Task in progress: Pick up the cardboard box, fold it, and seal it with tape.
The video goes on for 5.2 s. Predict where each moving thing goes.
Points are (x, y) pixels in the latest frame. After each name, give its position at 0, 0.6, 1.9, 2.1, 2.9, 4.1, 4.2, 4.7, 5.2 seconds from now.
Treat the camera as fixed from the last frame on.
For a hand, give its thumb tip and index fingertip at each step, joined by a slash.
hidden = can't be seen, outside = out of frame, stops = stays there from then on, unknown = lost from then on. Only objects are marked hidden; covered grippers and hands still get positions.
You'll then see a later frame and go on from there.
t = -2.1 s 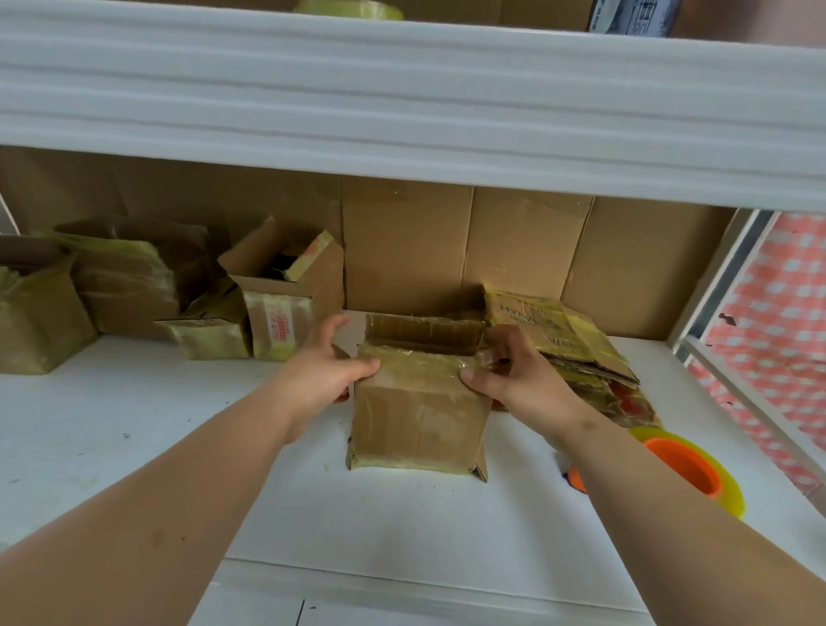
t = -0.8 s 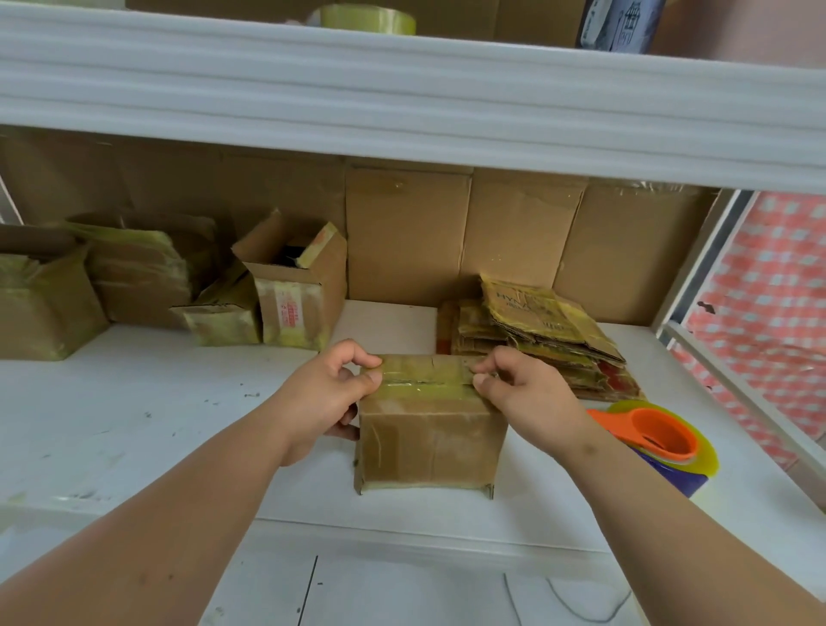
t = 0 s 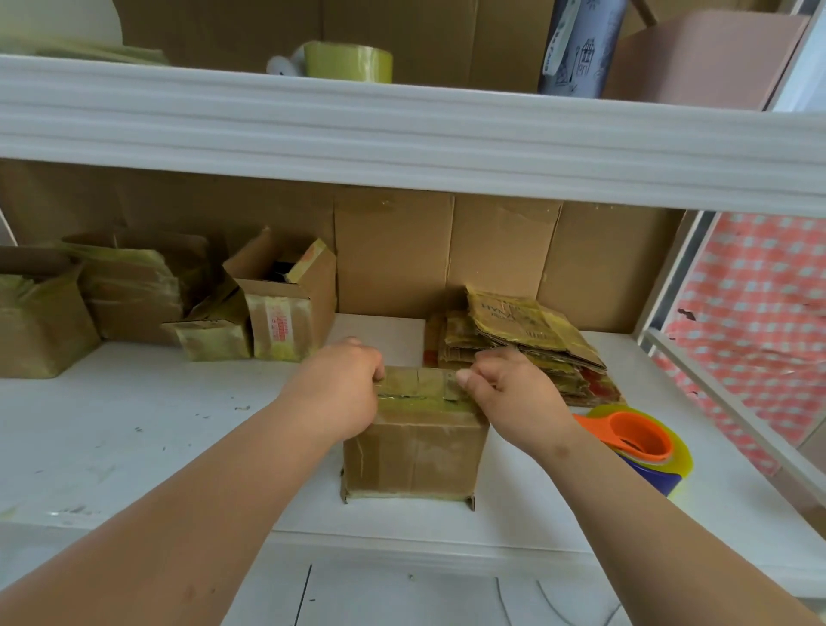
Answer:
orange and blue tape dispenser: (635, 447) (622, 445) (509, 327) (486, 330) (466, 327) (504, 330) (519, 336) (554, 359) (552, 369)
left hand: (363, 385)/(384, 372) (378, 361)/(386, 354) (341, 319)/(351, 310) (407, 297)/(407, 267) (381, 283)/(405, 300) (326, 229)/(337, 233) (306, 240)/(316, 246) (320, 335)/(326, 340) (306, 314)/(316, 323)
right hand: (458, 371)/(461, 389) (588, 452)/(607, 423) (509, 355)/(522, 272) (489, 357)/(492, 270) (474, 349)/(459, 276) (495, 330)/(477, 272) (512, 334)/(490, 288) (525, 314)/(517, 337) (521, 350)/(509, 354)

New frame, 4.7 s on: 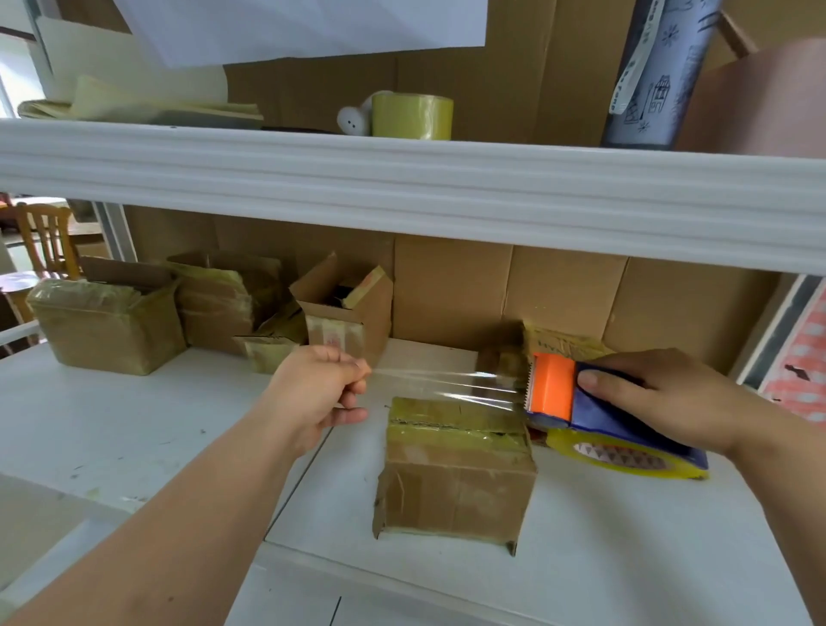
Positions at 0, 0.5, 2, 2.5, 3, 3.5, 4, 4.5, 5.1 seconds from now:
orange and blue tape dispenser: (609, 416) (608, 429) (610, 446) (576, 469) (571, 470) (588, 471) (606, 475) (586, 485) (600, 525)
left hand: (363, 364)/(368, 369) (351, 343)/(359, 352) (374, 441)/(376, 426) (454, 459)/(432, 400) (477, 468)/(459, 403) (476, 475)/(463, 408) (481, 478)/(463, 407) stops
right hand: (575, 365)/(566, 387) (568, 403)/(555, 405) (562, 414)/(585, 438) (540, 442)/(562, 466) (545, 458)/(562, 469) (562, 470)/(556, 465) (567, 466)/(567, 465) (533, 458)/(555, 466) (537, 474)/(557, 481)

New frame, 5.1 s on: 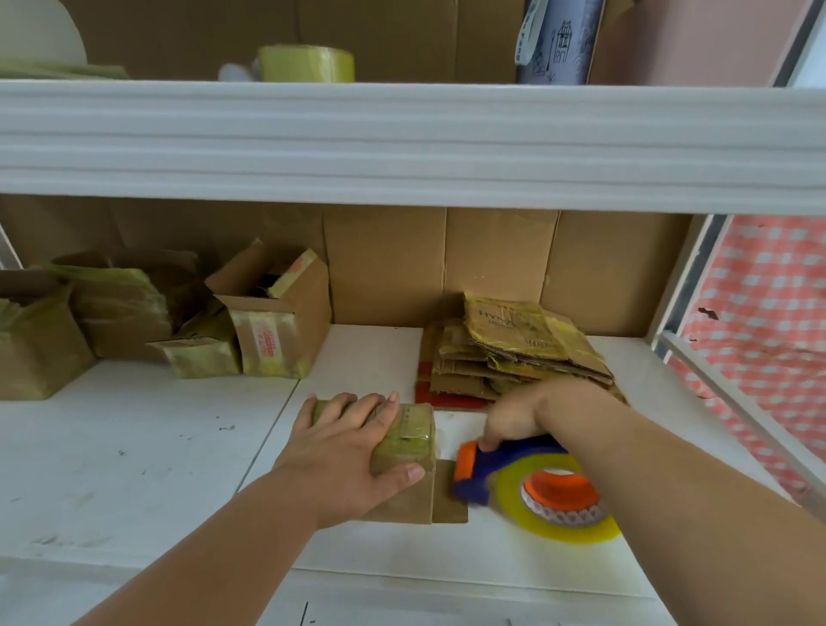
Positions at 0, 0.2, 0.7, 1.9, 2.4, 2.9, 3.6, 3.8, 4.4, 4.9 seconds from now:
small brown cardboard box: (387, 465) (386, 463) (386, 464) (367, 457) (358, 487) (365, 477) (371, 478) stops
orange and blue tape dispenser: (538, 485) (538, 452) (528, 460) (538, 457) (538, 457) (538, 457) (509, 452) (487, 442) (477, 440) (489, 457)
left hand: (419, 462)/(397, 386) (418, 460)/(393, 382) (420, 459)/(392, 404) (318, 408)/(303, 396) (363, 411)/(365, 374) (372, 451)/(354, 389) (354, 438)/(380, 427) (377, 414)/(392, 407) (412, 380)/(428, 386) (412, 392)/(410, 413)
right hand: (479, 444)/(499, 447) (490, 416)/(515, 424) (496, 445)/(498, 404) (404, 431)/(412, 406) (350, 475)/(374, 402) (372, 487)/(380, 415) (510, 473)/(518, 460) (491, 477)/(497, 453) (502, 469)/(499, 439) (478, 437)/(508, 442)

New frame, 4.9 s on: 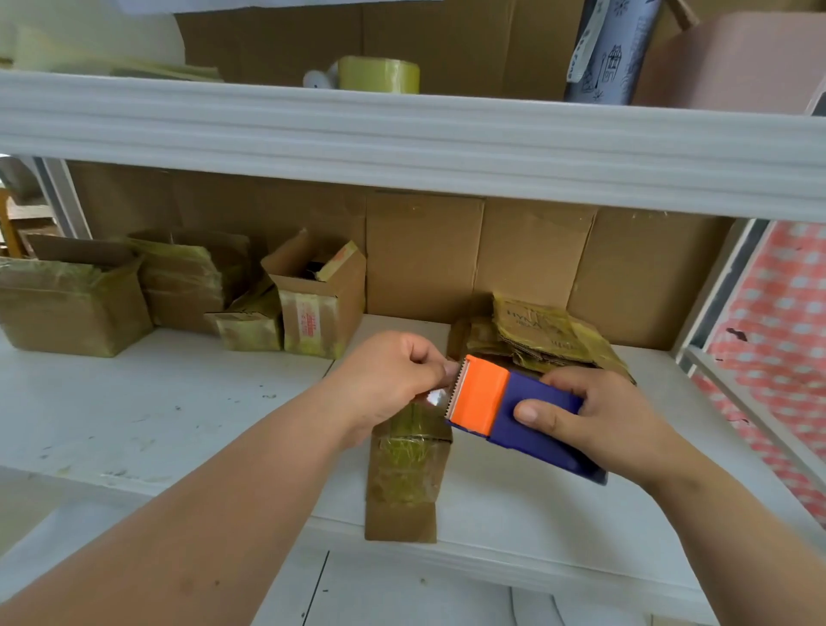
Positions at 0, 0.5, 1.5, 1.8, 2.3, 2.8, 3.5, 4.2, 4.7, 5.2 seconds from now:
orange and blue tape dispenser: (525, 416) (530, 412) (559, 443) (538, 452) (522, 449) (543, 447) (554, 439) (531, 457) (516, 414) (532, 447)
left hand: (452, 365)/(451, 382) (396, 333)/(392, 348) (342, 416)/(343, 425) (353, 446)/(356, 459) (347, 443)/(351, 425) (435, 425)/(426, 381) (434, 425)/(424, 383) (435, 427)/(423, 379) (432, 432)/(419, 382) (425, 430)/(418, 395)
right hand: (513, 403)/(537, 415) (511, 409)/(529, 411) (523, 415)/(544, 428) (495, 432)/(524, 438) (479, 435)/(507, 435) (507, 437)/(535, 439) (521, 433)/(545, 431) (469, 427)/(515, 431) (489, 400)/(525, 400) (455, 431)/(458, 383)

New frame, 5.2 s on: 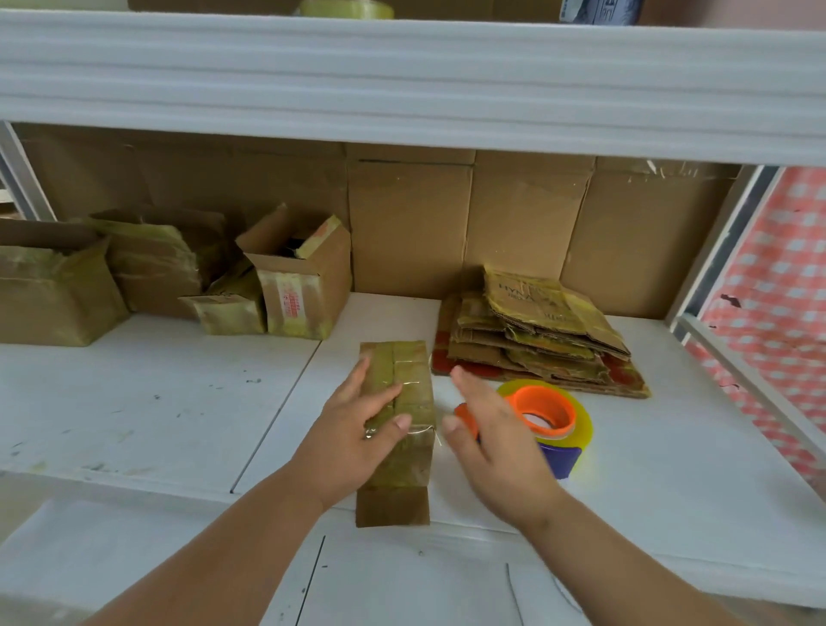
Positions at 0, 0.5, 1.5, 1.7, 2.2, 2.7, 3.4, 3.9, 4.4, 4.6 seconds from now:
small brown cardboard box: (396, 431) (392, 432) (389, 429) (391, 429) (389, 425) (389, 425) (384, 417) (368, 411) (332, 405) (357, 402)
left hand: (412, 412)/(406, 376) (341, 371)/(393, 380) (359, 436)/(366, 405) (363, 433)/(366, 402) (360, 434)/(369, 400) (378, 423)/(367, 398) (352, 411)/(362, 375) (342, 429)/(328, 355) (277, 378)/(306, 343) (301, 370)/(320, 350)
right hand: (444, 413)/(447, 362) (424, 426)/(436, 394) (426, 437)/(430, 388) (425, 430)/(425, 390) (427, 435)/(411, 393) (404, 427)/(412, 396) (409, 431)/(397, 402) (440, 384)/(454, 333) (395, 398)/(382, 388) (387, 410)/(411, 364)

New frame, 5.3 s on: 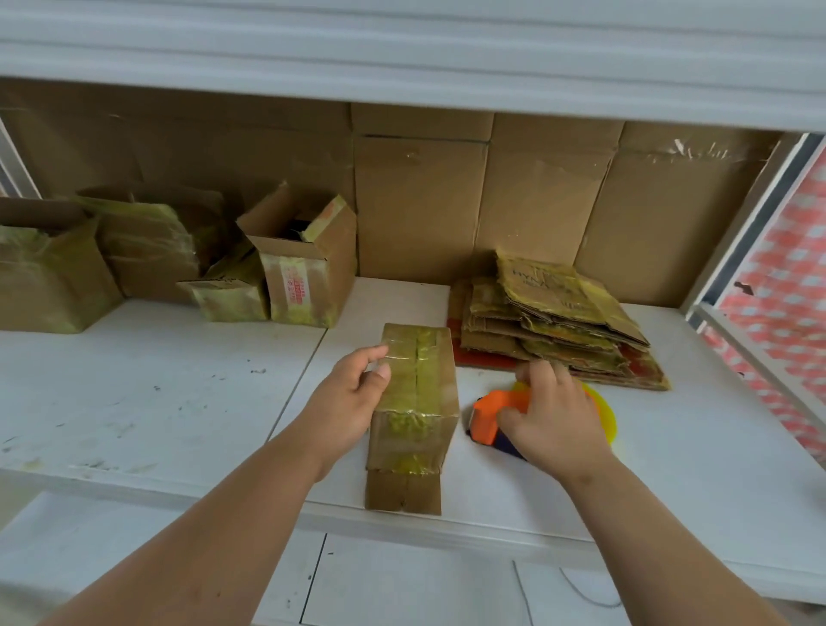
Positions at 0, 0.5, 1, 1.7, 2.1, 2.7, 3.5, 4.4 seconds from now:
orange and blue tape dispenser: (536, 421) (537, 413) (543, 409) (544, 435) (563, 445) (585, 424) (556, 432) (549, 431)
left hand: (386, 362)/(389, 340) (383, 367)/(378, 339) (477, 342)/(482, 320) (440, 360)/(449, 376) (330, 339)/(335, 349) (299, 372)/(302, 378) (352, 433)/(350, 447) (446, 401)/(441, 355)
right hand: (504, 409)/(516, 386) (523, 420)/(546, 419) (535, 428)/(541, 404) (534, 411)/(545, 429) (535, 418)/(550, 432) (549, 386)/(578, 411) (508, 404)/(551, 421) (504, 417)/(548, 423)

